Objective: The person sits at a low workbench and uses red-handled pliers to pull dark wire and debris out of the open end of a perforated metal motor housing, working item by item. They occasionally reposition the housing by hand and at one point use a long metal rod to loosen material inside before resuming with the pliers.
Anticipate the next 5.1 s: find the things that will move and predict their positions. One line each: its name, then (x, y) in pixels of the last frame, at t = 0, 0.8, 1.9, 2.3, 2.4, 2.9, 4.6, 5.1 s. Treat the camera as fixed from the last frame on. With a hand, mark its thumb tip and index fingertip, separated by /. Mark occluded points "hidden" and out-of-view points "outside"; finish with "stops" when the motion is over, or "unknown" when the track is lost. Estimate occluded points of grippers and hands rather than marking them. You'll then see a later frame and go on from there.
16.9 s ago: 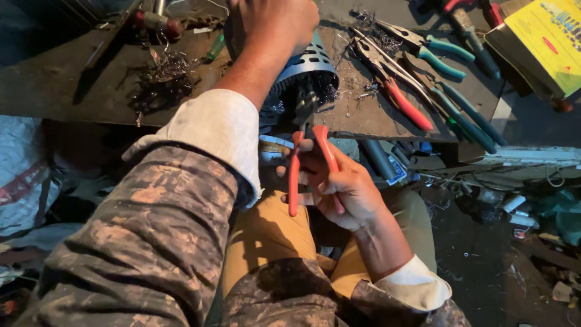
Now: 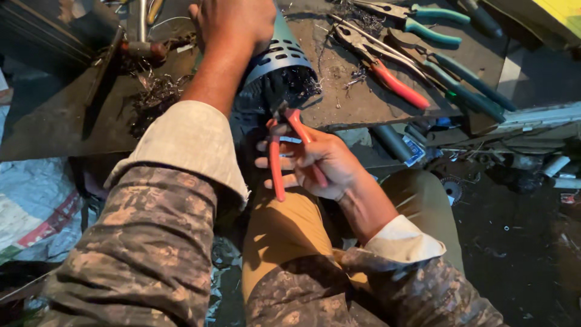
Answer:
red-handled pliers: (286, 132) (277, 118) (281, 123) (285, 120) (285, 117) (273, 110) (306, 119) (303, 113)
right hand: (306, 163)/(275, 128) (283, 151)/(282, 128) (304, 148)/(268, 114) (288, 143)/(276, 122) (284, 139)/(277, 123) (275, 140)/(281, 107) (313, 159)/(303, 128) (310, 149)/(307, 110)

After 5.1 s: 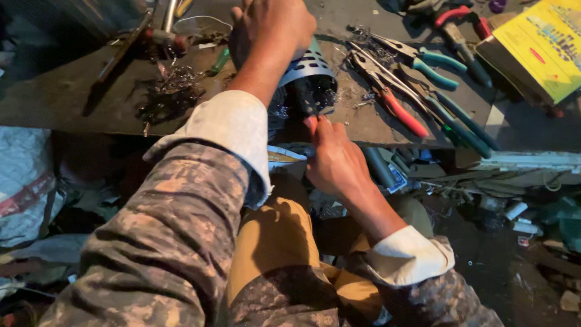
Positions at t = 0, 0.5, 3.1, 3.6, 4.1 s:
red-handled pliers: (312, 125) (295, 121) (316, 139) (286, 135) (309, 141)
right hand: (314, 159)/(317, 123) (299, 153)/(299, 116) (314, 171)/(314, 152) (298, 169)/(292, 133) (321, 174)/(299, 139)

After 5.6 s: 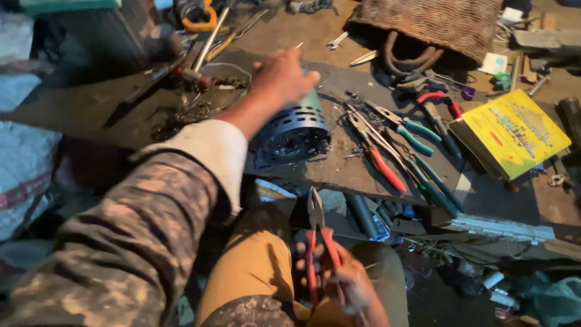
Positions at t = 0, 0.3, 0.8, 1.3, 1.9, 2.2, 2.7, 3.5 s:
red-handled pliers: (319, 242) (315, 246) (316, 244) (328, 247) (329, 247) (351, 243) (439, 157) (449, 158)
blue perforated motor housing: (292, 120) (281, 114) (284, 107) (314, 96) (317, 105) (318, 125) (315, 128) (317, 133)
left hand: (320, 69)/(299, 50) (302, 76)/(274, 86) (284, 51)/(270, 71) (311, 85)/(309, 92) (317, 111)/(330, 92) (324, 134)/(316, 121) (345, 93)/(326, 76) (344, 88)/(331, 74)
right hand: (330, 279)/(310, 236) (322, 276)/(309, 248) (323, 271)/(308, 238) (331, 272)/(318, 239) (331, 272)/(321, 234) (347, 275)/(344, 233) (448, 170)/(454, 165) (416, 193)/(430, 189)

